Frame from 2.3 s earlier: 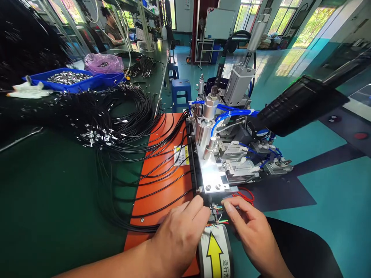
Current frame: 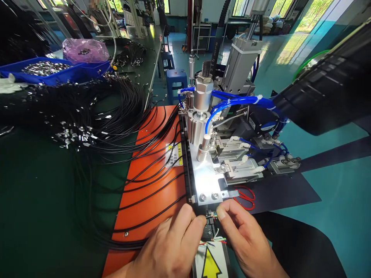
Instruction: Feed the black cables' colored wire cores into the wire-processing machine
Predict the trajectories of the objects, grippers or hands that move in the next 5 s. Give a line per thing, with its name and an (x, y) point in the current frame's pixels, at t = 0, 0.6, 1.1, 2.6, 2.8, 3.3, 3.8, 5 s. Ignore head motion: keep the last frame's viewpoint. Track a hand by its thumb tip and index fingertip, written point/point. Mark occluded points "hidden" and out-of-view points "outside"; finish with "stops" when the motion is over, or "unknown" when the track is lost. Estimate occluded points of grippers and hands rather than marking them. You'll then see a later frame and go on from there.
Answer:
left hand: (196, 240)/(205, 221) (196, 242)/(205, 221) (200, 239)/(206, 221) (206, 243)/(217, 218) (206, 243)/(216, 218) (203, 238)/(216, 217) (204, 242)/(216, 217) (203, 241)/(213, 227)
right hand: (218, 209)/(218, 225) (218, 210)/(217, 224) (218, 211)/(217, 225) (220, 214)/(217, 225) (219, 213)/(217, 224) (219, 213)/(216, 224) (219, 212)/(217, 223) (218, 224)/(214, 233)

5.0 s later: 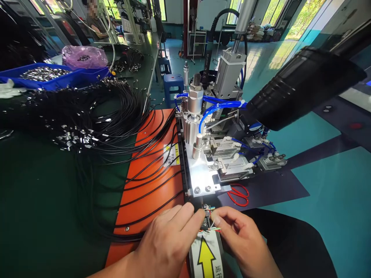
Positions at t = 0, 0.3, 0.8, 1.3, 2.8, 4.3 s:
bunch of black cables with colored wire cores: (128, 239) (126, 240) (124, 241) (123, 243) (122, 246) (121, 256)
black cable with colored wire cores: (205, 209) (204, 211) (203, 211) (200, 211) (202, 211) (146, 220)
left hand: (198, 231)/(208, 219) (193, 227)/(205, 221) (198, 227)/(207, 222) (195, 229)/(204, 227) (192, 227)/(204, 221) (187, 246)/(199, 222)
right hand: (212, 216)/(209, 225) (212, 215)/(210, 223) (215, 212)/(215, 224) (211, 210)/(211, 219) (212, 204)/(214, 218) (211, 277)/outside

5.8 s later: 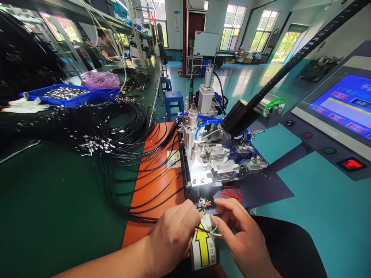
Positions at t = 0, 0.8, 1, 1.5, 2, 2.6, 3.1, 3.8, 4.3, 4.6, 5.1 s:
left hand: (198, 223)/(197, 232) (197, 218)/(196, 230) (198, 219)/(197, 231) (196, 218)/(196, 231) (196, 218)/(195, 231) (197, 214)/(198, 224) (198, 214)/(196, 225) (197, 213)/(197, 222) (198, 216)/(199, 223) (198, 215)/(199, 224) (198, 217)/(199, 228)
right hand: (215, 217)/(213, 204) (217, 220)/(210, 210) (214, 221)/(209, 217) (215, 216)/(212, 209) (211, 213)/(209, 215) (212, 215)/(212, 207) (213, 219)/(208, 215) (211, 210)/(209, 212) (209, 213)/(208, 217) (206, 213)/(205, 216) (209, 216)/(200, 213)

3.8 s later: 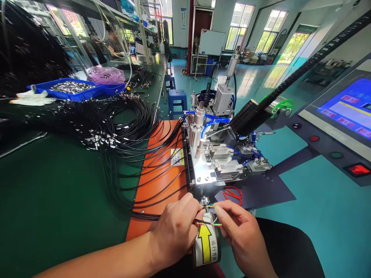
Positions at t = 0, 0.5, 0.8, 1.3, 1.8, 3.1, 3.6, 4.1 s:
right hand: (214, 209)/(212, 211) (212, 212)/(210, 216) (209, 212)/(208, 214) (211, 215)/(203, 211) (208, 212)/(205, 216) (213, 205)/(211, 214) (212, 211)/(212, 209) (218, 210)/(212, 209)

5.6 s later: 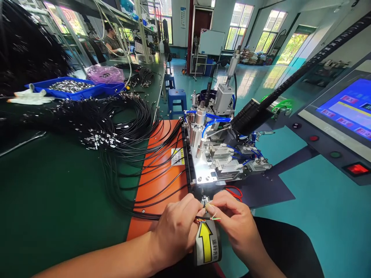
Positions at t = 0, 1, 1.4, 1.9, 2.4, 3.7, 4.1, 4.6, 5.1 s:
bunch of black cables with colored wire cores: (144, 216) (144, 215) (144, 216) (144, 213) (147, 210) stops
left hand: (198, 212)/(199, 223) (201, 213)/(200, 224) (200, 212)/(200, 223) (198, 210)/(209, 203) (198, 209)/(209, 201) (193, 210)/(205, 199) stops
right hand: (208, 206)/(208, 214) (211, 207)/(212, 216) (212, 207)/(210, 216) (214, 196)/(215, 209) (212, 194)/(214, 204) (215, 192)/(214, 206) (215, 194)/(213, 204) (216, 198)/(213, 204) (212, 199)/(211, 206)

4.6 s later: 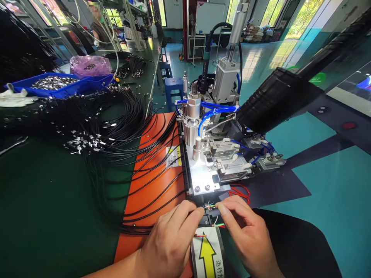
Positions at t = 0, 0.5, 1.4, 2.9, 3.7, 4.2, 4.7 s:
left hand: (193, 225)/(206, 212) (196, 225)/(207, 213) (193, 225)/(208, 212) (193, 233)/(210, 216) (194, 232)/(209, 218) (193, 227)/(208, 214) (192, 226)/(208, 215)

